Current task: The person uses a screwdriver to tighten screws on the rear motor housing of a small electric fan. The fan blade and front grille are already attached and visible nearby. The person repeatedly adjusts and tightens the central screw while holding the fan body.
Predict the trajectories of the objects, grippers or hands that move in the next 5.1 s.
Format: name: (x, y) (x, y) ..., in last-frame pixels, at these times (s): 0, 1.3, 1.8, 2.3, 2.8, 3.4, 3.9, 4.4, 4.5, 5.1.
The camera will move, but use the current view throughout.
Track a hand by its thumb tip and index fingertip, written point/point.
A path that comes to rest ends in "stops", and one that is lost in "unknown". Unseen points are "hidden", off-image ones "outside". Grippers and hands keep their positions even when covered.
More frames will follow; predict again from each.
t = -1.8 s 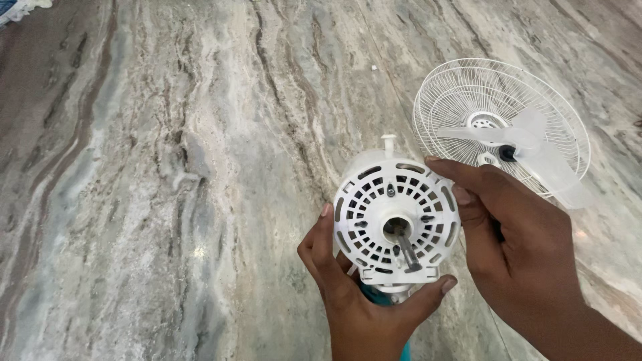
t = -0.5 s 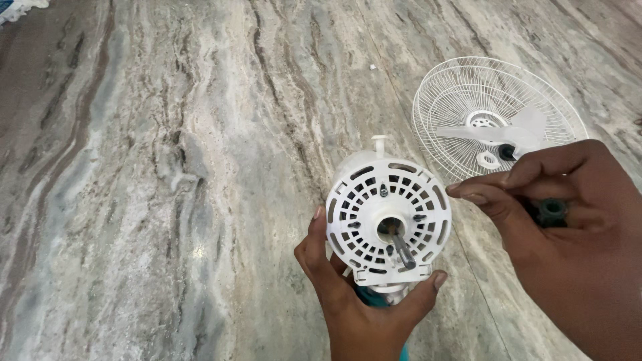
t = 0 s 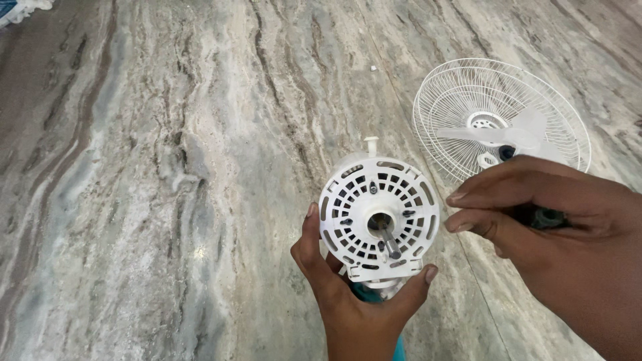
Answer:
white and teal table fan body: (379, 220) (383, 222) (384, 223) (385, 225) (385, 226) (387, 225) (390, 226) (391, 226) (395, 226) (373, 218)
green screwdriver: (547, 218) (506, 243) (491, 245) (470, 261) (483, 261) (497, 244) (499, 247) (510, 220) (500, 231) (516, 203)
small metal screw: (446, 208) (420, 214) (421, 217) (415, 222) (418, 220) (423, 217) (422, 220) (423, 220) (420, 219) (400, 209)
left hand: (428, 271)/(311, 206) (437, 274)/(319, 207) (436, 274)/(320, 209) (438, 277)/(322, 211) (438, 277)/(320, 211) (440, 277)/(323, 212) (444, 277)/(326, 210) (445, 280)/(325, 212) (445, 281)/(325, 212) (424, 267)/(311, 206)
right hand: (458, 214)/(465, 205) (442, 235)/(435, 212) (441, 233)/(439, 214) (437, 250)/(437, 221) (436, 247)/(424, 220) (440, 236)/(441, 213) (434, 239)/(433, 216) (437, 232)/(458, 177) (434, 228)/(443, 183) (514, 179)/(484, 141)

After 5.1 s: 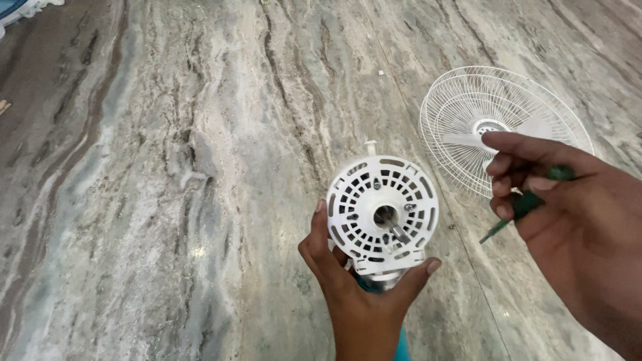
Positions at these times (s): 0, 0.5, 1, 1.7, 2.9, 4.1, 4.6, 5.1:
green screwdriver: (525, 204) (506, 187) (475, 190) (471, 201) (441, 197) (436, 196) (430, 188) (431, 192)
left hand: (432, 264)/(322, 202) (431, 259)/(319, 200) (432, 256)/(320, 198) (435, 259)/(323, 200) (430, 253)/(324, 194) stops
right hand: (523, 180)/(494, 143) (515, 190)/(544, 133) (496, 200)/(506, 169) (479, 213)/(505, 177) (432, 214)/(430, 178) (430, 214)/(441, 189) (443, 198)/(458, 177) (437, 213)/(443, 182)

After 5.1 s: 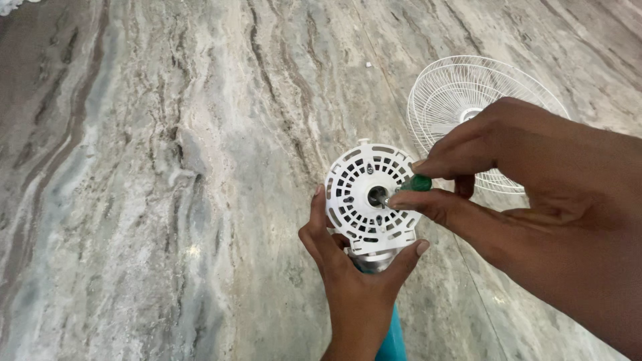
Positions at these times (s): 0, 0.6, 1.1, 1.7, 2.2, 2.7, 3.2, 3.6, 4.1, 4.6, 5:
white and teal table fan body: (373, 202) (375, 203) (384, 203) (370, 202) (323, 179) (364, 193) (382, 206) (362, 217) (321, 173) (321, 177) (317, 177)
green screwdriver: (415, 183) (420, 180) (437, 175) (497, 149) (495, 172) (542, 196) (502, 223) (492, 224) (436, 186) (466, 191) (432, 183)
small metal screw: (397, 190) (398, 191) (408, 192) (397, 191) (364, 179) hidden hidden hidden hidden hidden hidden
left hand: (424, 249)/(319, 187) (425, 246)/(319, 190) (432, 251)/(325, 186) (402, 252)/(313, 191) (347, 207)/(257, 201) (378, 214)/(329, 217) (379, 274)/(423, 197) (461, 137)/(451, 79) (326, 44)/(327, 29) (333, 56)/(323, 41) (330, 58)/(322, 39)
right hand: (422, 203)/(426, 173) (451, 185)/(421, 154) (442, 186)/(446, 158) (526, 130)/(532, 127) (533, 152)/(553, 132) (602, 172)/(636, 155) (538, 222)/(579, 208) (532, 222)/(567, 199) (434, 199)/(431, 168) (467, 206)/(441, 176) (419, 197)/(415, 173)

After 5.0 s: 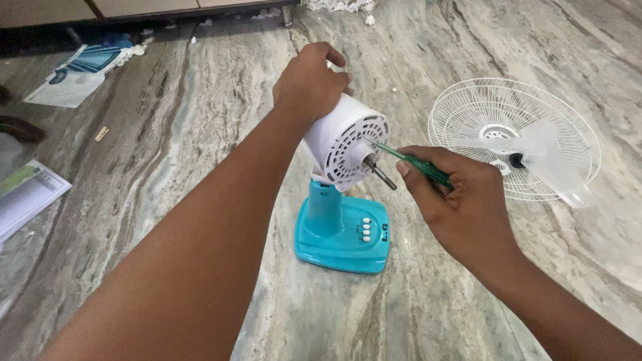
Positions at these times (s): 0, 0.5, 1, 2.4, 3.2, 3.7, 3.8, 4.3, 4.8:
green screwdriver: (413, 162) (410, 163) (406, 159) (407, 156) (395, 157) (389, 160) (393, 160) (415, 167) (395, 163)
left hand: (347, 79)/(342, 66) (352, 77)/(343, 64) (347, 79)/(338, 64) (344, 76)/(336, 59) (354, 80)/(344, 61) (365, 80)/(359, 63) stops
right hand: (403, 172)/(402, 156) (403, 172)/(404, 156) (405, 175)/(403, 155) (399, 159)/(394, 165) (382, 156)/(383, 177) (394, 156)/(396, 180) (402, 161)/(394, 186) (405, 174)/(403, 161) (402, 184)/(401, 164)

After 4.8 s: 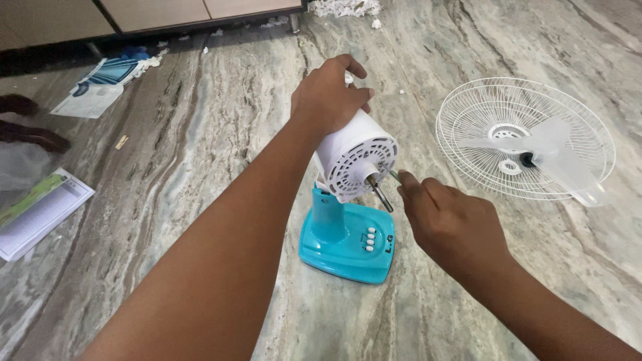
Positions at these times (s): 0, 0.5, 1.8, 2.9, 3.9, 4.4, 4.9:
white and teal table fan body: (349, 180) (351, 181) (356, 182) (354, 180) (364, 182) (362, 180) (361, 170)
green screwdriver: (399, 178) (398, 184) (505, 282) (508, 244) stops
small metal screw: hidden hidden (469, 221) (469, 221) (476, 234) hidden hidden
left hand: (368, 93)/(362, 77) (375, 95)/(364, 79) (371, 89)/(366, 82) (368, 81)/(360, 84) (366, 83)/(345, 76) (377, 93)/(344, 70) (339, 113)/(314, 87)
right hand: (406, 198)/(405, 177) (408, 188)/(394, 192) (495, 288)/(500, 289) (478, 226)/(478, 216) (477, 243)/(477, 234) (497, 253)/(495, 247) (423, 211)/(416, 190)

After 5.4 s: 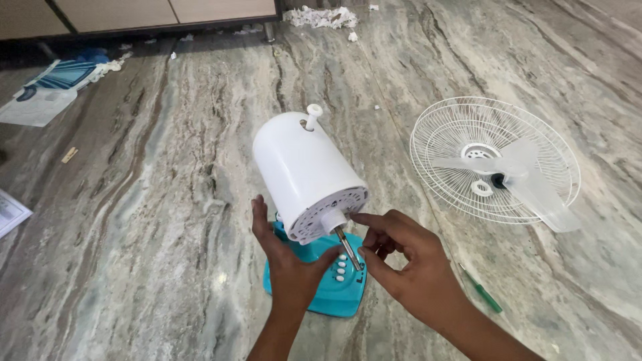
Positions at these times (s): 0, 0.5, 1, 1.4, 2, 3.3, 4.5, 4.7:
white and teal table fan body: (315, 211) (347, 243) (382, 241) (374, 237) (370, 236) (369, 233) (363, 231) (363, 231)
small metal screw: hidden hidden (413, 226) (404, 216) (398, 216) (396, 209) stops
small metal screw: hidden hidden hidden (404, 258) hidden (393, 255) (365, 250) (366, 249)
left hand: (342, 247)/(257, 204) (349, 259)/(313, 236) (378, 327)/(350, 246) (376, 325)/(343, 247) (376, 323)/(339, 250) (375, 319)/(333, 248) (378, 324)/(329, 254) (375, 322)/(328, 256)
right hand: (363, 254)/(352, 218) (388, 284)/(392, 268) (407, 282)/(399, 251) (412, 278)/(408, 253) (411, 283)/(390, 259) (408, 266)/(404, 254) (379, 264)/(373, 246) (378, 263)/(372, 238)

